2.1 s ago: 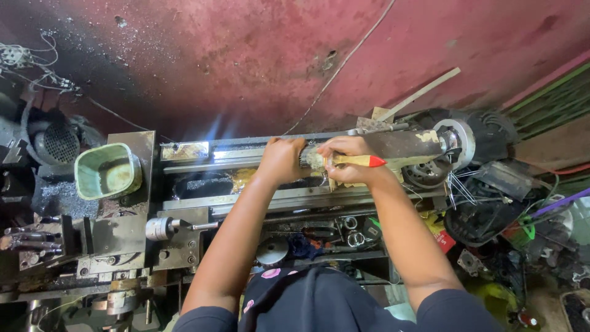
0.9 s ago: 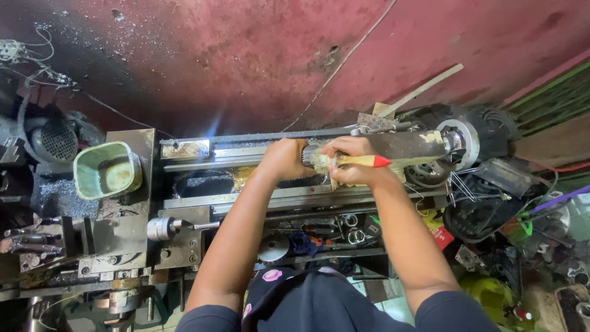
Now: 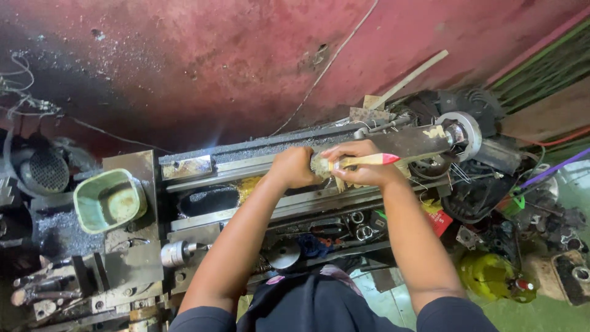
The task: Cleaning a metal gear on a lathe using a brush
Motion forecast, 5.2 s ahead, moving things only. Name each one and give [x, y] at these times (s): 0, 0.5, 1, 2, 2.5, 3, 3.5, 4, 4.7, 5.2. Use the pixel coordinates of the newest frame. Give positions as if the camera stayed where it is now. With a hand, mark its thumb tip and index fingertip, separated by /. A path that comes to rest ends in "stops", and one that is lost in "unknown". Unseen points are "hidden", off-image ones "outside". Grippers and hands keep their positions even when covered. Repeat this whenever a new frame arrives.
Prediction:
wooden brush with red tip: [355, 161] [368, 155] [365, 161] [359, 162] [357, 161] [361, 151] [359, 152] [366, 147] [357, 156] [370, 148]
right hand: [334, 172]/[329, 164] [344, 162]/[341, 156] [341, 170]/[340, 162] [334, 170]/[332, 163] [331, 168]/[334, 165] [335, 156]/[332, 152] [335, 157]/[333, 150] [344, 149]/[341, 145] [333, 159]/[329, 157] [346, 151]/[345, 149]

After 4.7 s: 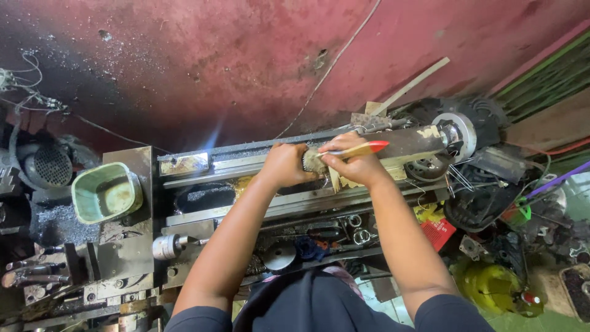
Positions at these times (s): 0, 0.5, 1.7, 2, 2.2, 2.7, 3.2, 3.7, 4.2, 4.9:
wooden brush with red tip: [348, 152] [362, 146] [349, 155] [357, 152] [346, 156] [359, 152] [353, 153] [350, 157] stops
right hand: [324, 155]/[320, 153] [338, 148]/[337, 147] [325, 157]/[325, 154] [332, 153]/[331, 153] [324, 157]/[323, 155] [333, 151]/[331, 150] [329, 153]/[327, 151] [330, 157]/[329, 154] [326, 155]/[325, 154] [327, 160]/[326, 158]

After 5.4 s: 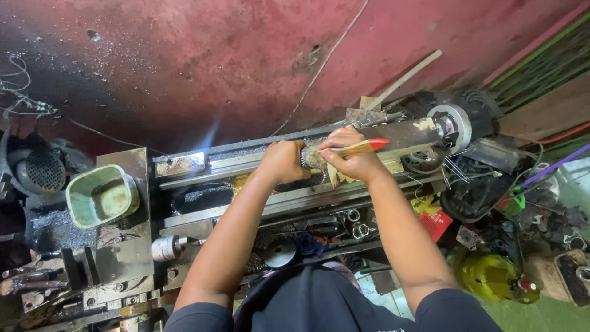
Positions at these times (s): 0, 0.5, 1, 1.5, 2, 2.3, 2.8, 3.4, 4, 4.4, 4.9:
wooden brush with red tip: [348, 149] [343, 152] [353, 148] [355, 149] [345, 155] [357, 145] [349, 152] [353, 151] [352, 150] [341, 161] [358, 147]
right hand: [322, 152]/[321, 150] [318, 157]/[315, 153] [329, 148]/[328, 148] [329, 146]/[328, 147] [322, 157]/[323, 155] [332, 142]/[330, 143] [322, 152]/[319, 152] [328, 152]/[330, 153] [326, 147]/[323, 148] [315, 166]/[317, 163] [330, 144]/[329, 143]

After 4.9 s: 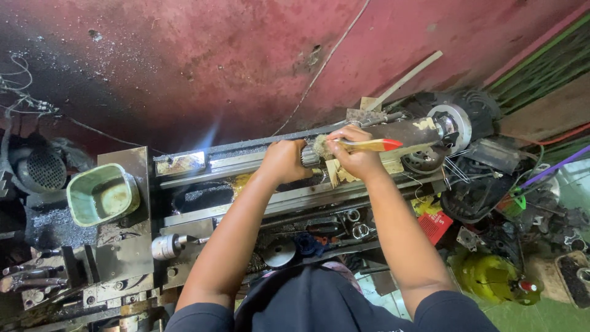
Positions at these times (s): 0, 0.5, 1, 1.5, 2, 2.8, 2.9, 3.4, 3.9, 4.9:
wooden brush with red tip: [358, 146] [343, 156] [353, 150] [353, 144] [340, 161] [354, 154] [346, 157] [356, 151] [355, 149] [342, 155]
right hand: [330, 142]/[329, 141] [316, 161]/[316, 158] [329, 148]/[328, 150] [327, 141]/[325, 140] [318, 163]/[320, 162] [323, 156]/[323, 156] [318, 162]/[320, 158] [326, 149]/[327, 152] [328, 150]/[325, 148] [318, 157]/[319, 154]

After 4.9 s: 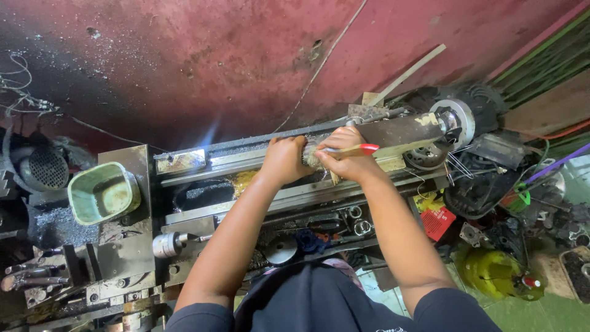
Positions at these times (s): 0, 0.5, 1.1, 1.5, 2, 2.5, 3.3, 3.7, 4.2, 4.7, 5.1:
wooden brush with red tip: [342, 152] [345, 151] [345, 151] [344, 153] [356, 145] [352, 145] [344, 158] [335, 163] [345, 155] [338, 159] [344, 153]
right hand: [317, 154]/[318, 151] [315, 155]/[319, 151] [318, 152]/[319, 148] [315, 157]/[317, 150] [327, 144]/[325, 143] [328, 144]/[327, 142] [313, 161]/[315, 155] [311, 170]/[315, 166] [319, 167]/[325, 164] [316, 164]/[319, 161] [320, 154]/[320, 152]

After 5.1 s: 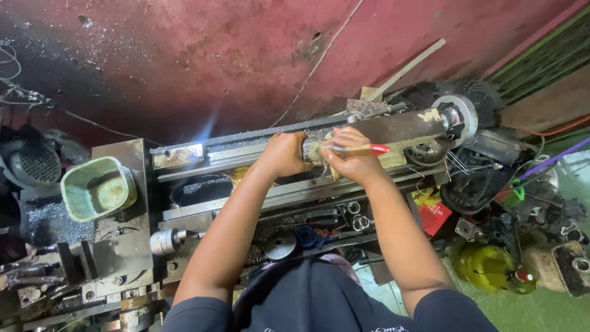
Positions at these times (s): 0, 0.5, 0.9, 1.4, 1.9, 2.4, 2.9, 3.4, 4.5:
right hand: [324, 150]/[323, 147] [317, 152]/[321, 149] [318, 151]/[319, 145] [320, 148]/[320, 145] [313, 151]/[316, 146] [314, 156]/[316, 148] [315, 160]/[317, 152] stops

